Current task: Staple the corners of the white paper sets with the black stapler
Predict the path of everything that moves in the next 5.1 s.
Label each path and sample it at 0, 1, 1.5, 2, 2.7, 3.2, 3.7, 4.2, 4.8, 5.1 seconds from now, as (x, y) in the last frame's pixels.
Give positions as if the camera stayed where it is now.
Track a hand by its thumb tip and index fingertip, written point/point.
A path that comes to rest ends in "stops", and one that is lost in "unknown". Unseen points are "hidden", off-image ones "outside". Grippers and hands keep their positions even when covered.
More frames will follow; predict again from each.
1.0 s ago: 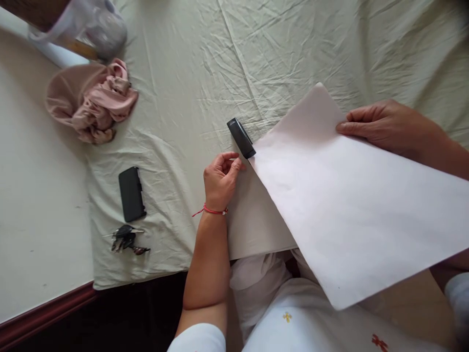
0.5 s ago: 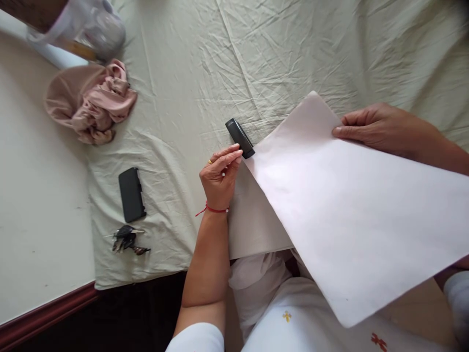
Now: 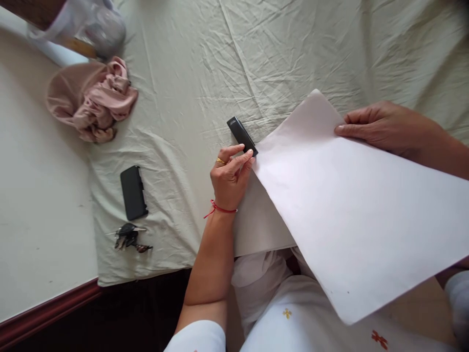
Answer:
stack of white paper sheets: (348, 200) (319, 192) (287, 191) (293, 200) (297, 196) stops
left hand: (253, 159)/(256, 153) (217, 183)/(219, 177) (219, 190)/(234, 194) (241, 189)/(243, 200) (232, 189)/(232, 209) (231, 188)/(224, 188) (233, 190)/(237, 199) (235, 190)/(231, 207) (229, 189)/(218, 188) (227, 190)/(231, 201)
right hand: (334, 133)/(334, 141) (324, 147)/(321, 159) (303, 151)/(313, 163) (302, 160)/(303, 159) (300, 152)/(298, 146) (301, 148)/(305, 149) unknown

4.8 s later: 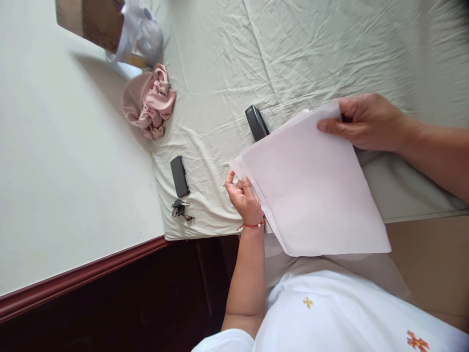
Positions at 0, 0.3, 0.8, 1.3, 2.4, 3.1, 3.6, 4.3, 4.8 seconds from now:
stack of white paper sheets: (309, 188) (311, 186) (313, 189) (315, 189) (267, 132) (292, 94) (287, 113) (292, 125) (285, 104)
left hand: (244, 175)/(237, 173) (242, 176)/(248, 185) (245, 176)/(247, 190) (247, 176)/(251, 174) (224, 167)/(219, 160) (240, 158)/(229, 152) (245, 164)/(230, 150) (246, 170)/(232, 156) (245, 160)/(238, 151)
right hand: (316, 127)/(329, 131) (317, 128)/(329, 129) (316, 129)/(325, 131) (316, 127)/(326, 131) (348, 133)/(311, 141) (359, 113)/(361, 85) (334, 134)/(334, 108) (332, 142)/(334, 130) (330, 141)/(330, 119)

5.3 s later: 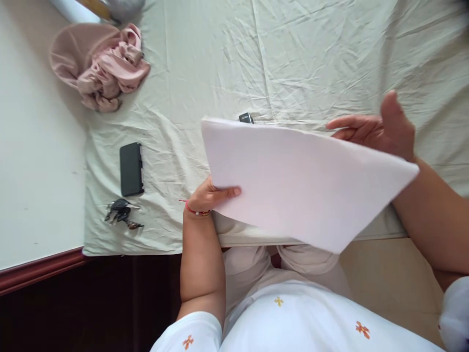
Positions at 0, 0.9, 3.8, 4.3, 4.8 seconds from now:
stack of white paper sheets: (300, 181) (307, 200) (338, 201) hidden hidden
left hand: (241, 190)/(240, 180) (255, 194)/(250, 199) (242, 167)/(251, 149) (246, 164)/(256, 149) (242, 163)/(245, 147)
right hand: (387, 95)/(321, 128) (314, 166)/(319, 171) (336, 141)/(341, 145) unknown

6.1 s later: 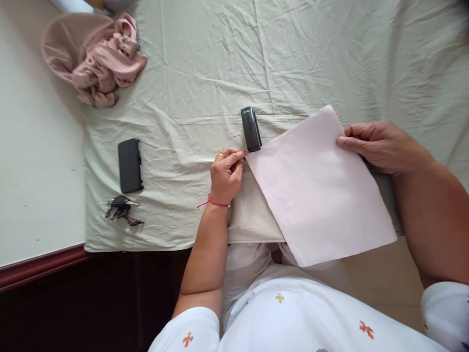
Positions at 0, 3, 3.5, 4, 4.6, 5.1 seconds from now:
stack of white paper sheets: (319, 188) (335, 199) (308, 175) (297, 182) stops
left hand: (240, 158)/(250, 155) (244, 165)/(243, 139) (248, 168)/(247, 181) (250, 162)/(237, 172) (242, 158)/(238, 157) (250, 162)/(246, 164)
right hand: (334, 144)/(335, 151) (338, 150)/(335, 156) (340, 136)/(335, 143) (332, 146)/(323, 144) (332, 144)/(324, 149) (330, 146)/(322, 149)

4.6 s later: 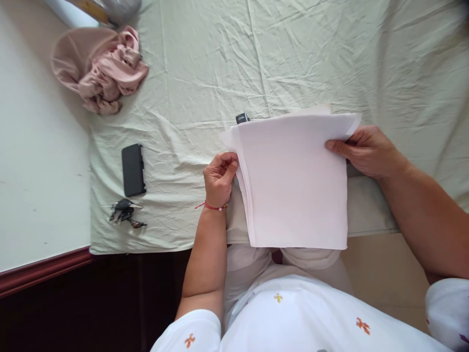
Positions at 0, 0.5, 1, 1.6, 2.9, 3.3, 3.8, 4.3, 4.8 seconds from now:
left hand: (239, 160)/(236, 159) (247, 164)/(244, 166) (244, 163)/(233, 167) (239, 159)/(228, 151) (236, 159)/(223, 151) (230, 155)/(223, 144) (243, 162)/(240, 165) stops
right hand: (325, 145)/(320, 149) (323, 147)/(318, 150) (325, 145)/(316, 138) (324, 146)/(318, 145) (326, 143)/(317, 142) (326, 143)/(318, 143) (328, 141)/(320, 142) (332, 133)/(326, 132) (327, 140)/(322, 138)

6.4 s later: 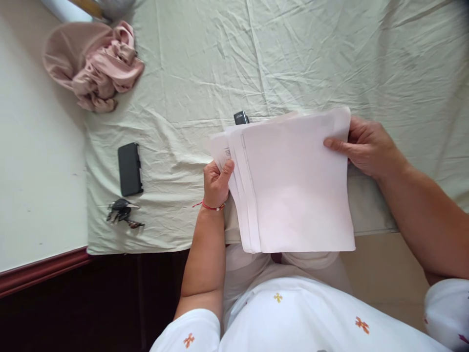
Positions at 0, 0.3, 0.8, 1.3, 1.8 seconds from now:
stack of white paper sheets: (289, 183) (289, 184) (286, 183) (272, 160) (265, 150)
left hand: (231, 161)/(237, 160) (251, 169)/(245, 170) (251, 169)/(246, 165) (231, 162)/(222, 151) (233, 164)/(227, 156)

